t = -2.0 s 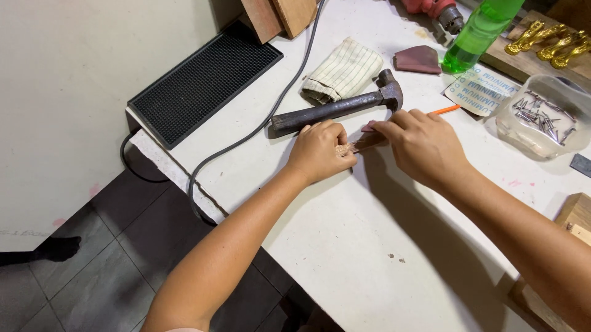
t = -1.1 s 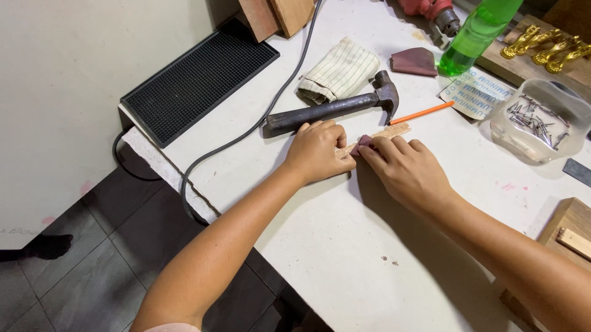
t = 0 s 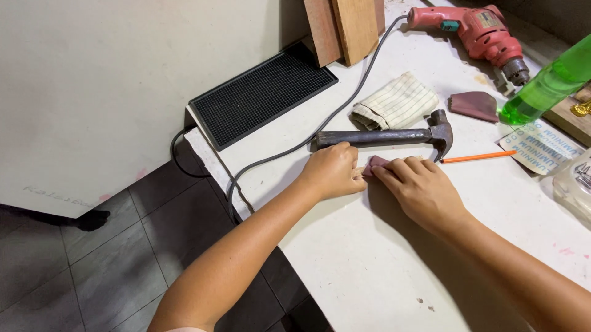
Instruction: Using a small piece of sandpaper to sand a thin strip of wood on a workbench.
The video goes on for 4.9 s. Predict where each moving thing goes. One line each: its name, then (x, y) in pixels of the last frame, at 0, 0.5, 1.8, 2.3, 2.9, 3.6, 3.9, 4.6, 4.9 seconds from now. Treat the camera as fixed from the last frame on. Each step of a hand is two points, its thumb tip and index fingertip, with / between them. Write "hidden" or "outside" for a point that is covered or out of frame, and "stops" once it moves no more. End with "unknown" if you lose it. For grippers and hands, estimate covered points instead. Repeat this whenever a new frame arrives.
thin light wooden strip: (362, 172) (361, 173) (363, 171) (357, 172) (349, 169) (358, 172) (365, 169) (365, 170) (357, 172)
small folded maroon sandpaper: (376, 166) (373, 168) (382, 165) (371, 167) (361, 165) (372, 165) (406, 157) (400, 158) (371, 166)
right hand: (395, 187)/(376, 166) (391, 188)/(375, 166) (401, 184)/(385, 163) (395, 182)/(374, 168) (382, 180)/(366, 167) (393, 180)/(381, 167) (425, 170)/(420, 164) (419, 171)/(410, 159) (391, 186)/(379, 170)

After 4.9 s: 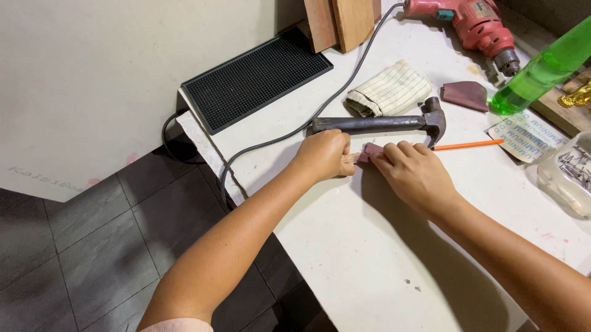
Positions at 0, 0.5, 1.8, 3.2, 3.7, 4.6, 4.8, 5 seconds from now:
small folded maroon sandpaper: (370, 152) (375, 151) (361, 150) (382, 131) (389, 144) (364, 154) (392, 147) (391, 146)
right hand: (389, 173)/(378, 156) (393, 169)/(385, 154) (378, 169)/(373, 156) (399, 142)/(390, 132) (409, 162)/(394, 144) (384, 171)/(377, 156) (408, 164)/(404, 154) (408, 154)/(402, 146)

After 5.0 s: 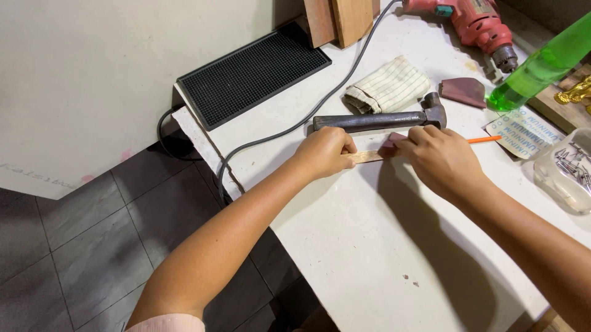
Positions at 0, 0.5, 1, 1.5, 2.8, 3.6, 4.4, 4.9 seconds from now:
thin light wooden strip: (360, 158) (360, 157) (356, 152) (352, 150) (358, 150) (383, 186) (388, 178) (384, 179)
small folded maroon sandpaper: (392, 144) (405, 145) (379, 140) (379, 142) (402, 138) (407, 145) (421, 161) (403, 168)
left hand: (352, 164)/(353, 155) (351, 165)/(352, 156) (346, 160)/(346, 151) (344, 160)/(342, 150) (347, 162)/(345, 151) (376, 181)/(377, 181) (386, 187)/(397, 162) (382, 195)/(385, 152)
right hand: (410, 152)/(403, 144) (421, 159)/(419, 154) (393, 148)/(381, 135) (393, 157)/(390, 146) (414, 153)/(413, 147) (428, 155)/(414, 144) (442, 176)/(432, 160) (429, 186)/(408, 169)

